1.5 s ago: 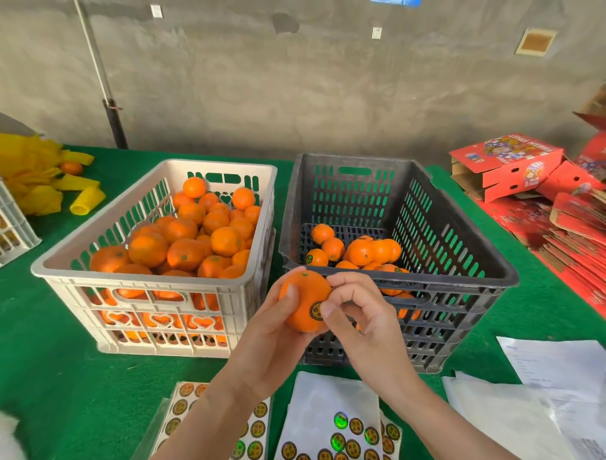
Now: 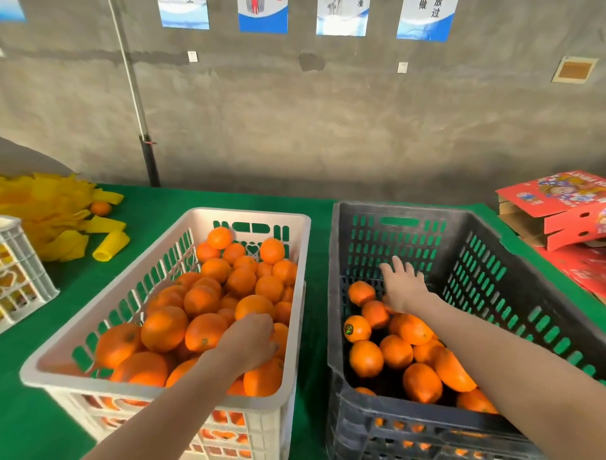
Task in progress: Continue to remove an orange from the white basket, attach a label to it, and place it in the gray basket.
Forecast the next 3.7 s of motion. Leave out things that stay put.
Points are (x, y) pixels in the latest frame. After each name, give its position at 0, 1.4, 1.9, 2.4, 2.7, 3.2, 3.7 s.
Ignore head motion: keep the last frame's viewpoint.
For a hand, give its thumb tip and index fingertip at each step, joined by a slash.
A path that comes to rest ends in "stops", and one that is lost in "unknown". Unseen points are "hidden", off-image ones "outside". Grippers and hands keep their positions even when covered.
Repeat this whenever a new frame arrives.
left hand: (278, 333)/(274, 324) outside outside outside outside outside outside
right hand: (388, 293)/(384, 262) outside outside outside outside outside outside

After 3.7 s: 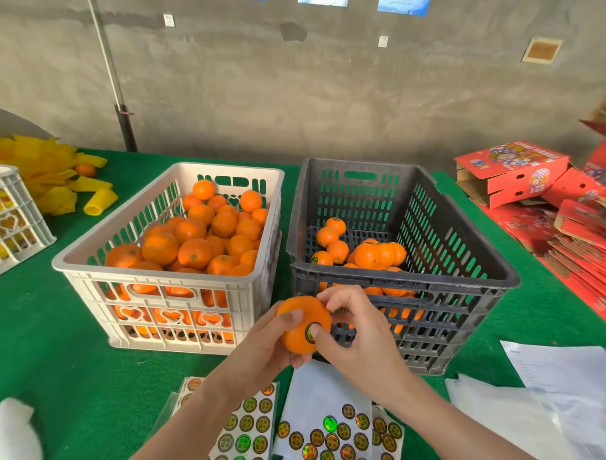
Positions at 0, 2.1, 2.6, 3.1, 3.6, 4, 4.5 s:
orange: (303, 324) (351, 237) stops
orange: hidden (227, 222) (291, 365) (291, 364) (293, 367) (298, 372) (307, 337)
partly used sticker sheet: (327, 417) (328, 416) (322, 423) (319, 392) (321, 394) (321, 392) (321, 397)
round holographic label: hidden hidden hidden (344, 384) (345, 389) (356, 365) (325, 350)
left hand: (307, 315)/(315, 307) (250, 237)/(225, 211) (309, 386)/(307, 362) (306, 375)/(305, 362) (308, 377)/(308, 364) (321, 392)/(302, 358) (306, 311)/(323, 323)
right hand: (311, 326)/(321, 313) (323, 363)/(331, 365) (343, 369)/(343, 374) (346, 385)/(345, 362) (338, 390)/(336, 380) (352, 363)/(353, 357) (324, 344)/(319, 334)

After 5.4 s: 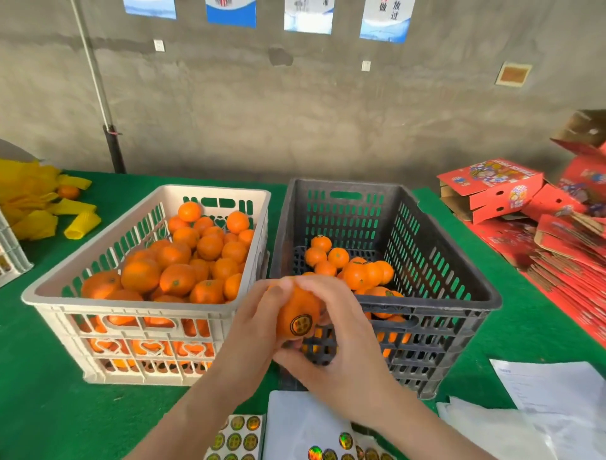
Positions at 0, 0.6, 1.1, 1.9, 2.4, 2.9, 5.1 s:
orange: (296, 311) (343, 294) hidden hidden hidden hidden hidden
orange: hidden hidden hidden (256, 332) (290, 372) (287, 395) (350, 291)
partly used sticker sheet: (311, 432) (311, 432) (311, 432) (309, 450) (298, 442) (274, 459) (281, 438)
round holographic label: hidden hidden hidden hidden (338, 411) (335, 426) hidden
left hand: (291, 278)/(308, 286) (300, 249)/(306, 239) unknown
right hand: (271, 343)/(289, 283) (346, 304)/(327, 281) (309, 235)/(304, 220) (339, 422)/(336, 412) (334, 403)/(329, 391) (334, 425)/(333, 420) (333, 282)/(322, 263)

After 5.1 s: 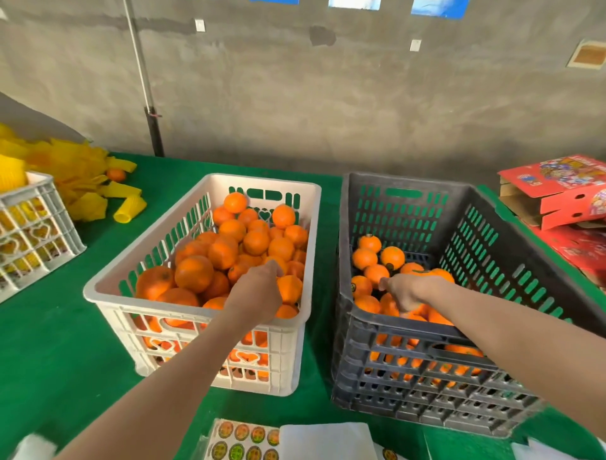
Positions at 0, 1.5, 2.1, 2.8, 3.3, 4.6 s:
orange: hidden (208, 248) (323, 416) (330, 427) (313, 433) (412, 395)
partly used sticker sheet: (327, 444) (327, 444) outside (332, 435) (320, 442) (307, 440)
round holographic label: hidden hidden hidden (417, 438) (403, 442) (404, 379)
left hand: (270, 280)/(279, 268) (225, 254)/(198, 221) (342, 436)/(313, 376) (336, 439)/(327, 399) (323, 442)/(304, 394) (383, 347)/(379, 317)
right hand: (394, 293)/(379, 270) (381, 423)/(407, 450) (334, 454)/(364, 449) (400, 419)/(394, 407) (402, 437)/(400, 437) (390, 366)/(392, 336)

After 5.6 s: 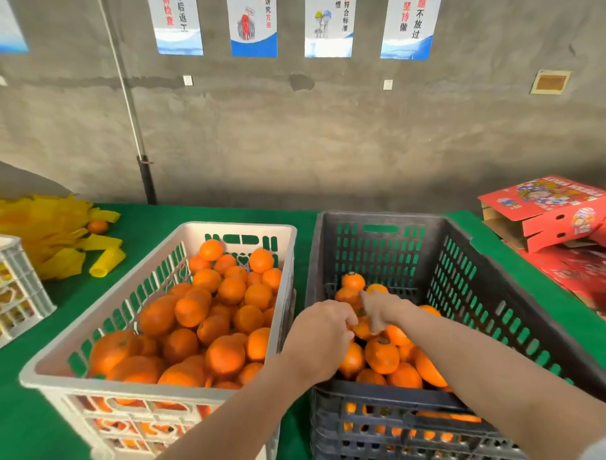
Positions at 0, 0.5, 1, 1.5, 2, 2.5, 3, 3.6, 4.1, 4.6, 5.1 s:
orange: (225, 355) (229, 324) (232, 298) outside outside outside (311, 444) (329, 410) (331, 408) (386, 307) (408, 293)
round holographic label: hidden hidden hidden outside outside outside outside (362, 451) (357, 438) (413, 311) hidden
right hand: (370, 332)/(367, 300) (313, 297)/(306, 288) outside outside outside outside (377, 458)/outside outside/(343, 435) (362, 457)/(370, 396) (363, 349)/(403, 281) (414, 300)/(418, 277)

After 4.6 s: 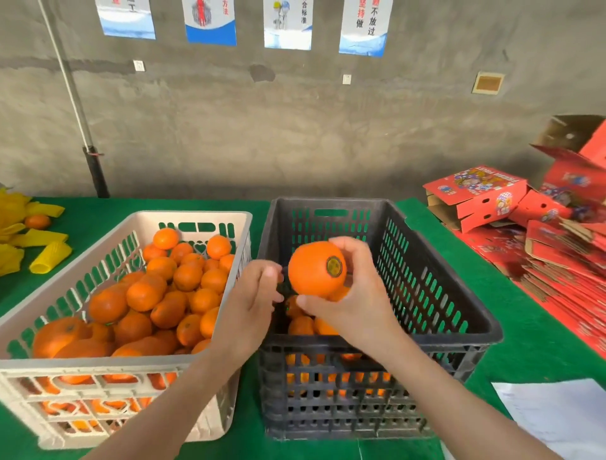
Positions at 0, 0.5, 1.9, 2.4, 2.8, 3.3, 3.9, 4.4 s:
orange: (317, 269) (356, 270) (350, 272) stops
orange: hidden hidden hidden (143, 349) (225, 447) outside (242, 445) (245, 448)
round holographic label: hidden hidden hidden hidden hidden hidden (306, 450) (305, 436)
left hand: (281, 268)/(287, 276) (317, 319)/(305, 305) (153, 293)/(157, 266) (129, 412)/(170, 309) outside/(238, 417) outside/(263, 439) outside/(254, 445) outside/(259, 406)
right hand: (293, 301)/(324, 242) (359, 274)/(364, 255) (211, 293)/(214, 280) (204, 311)/(193, 302) outside (297, 444)/(300, 455) (301, 453)/(299, 451) (306, 430)/(304, 445)

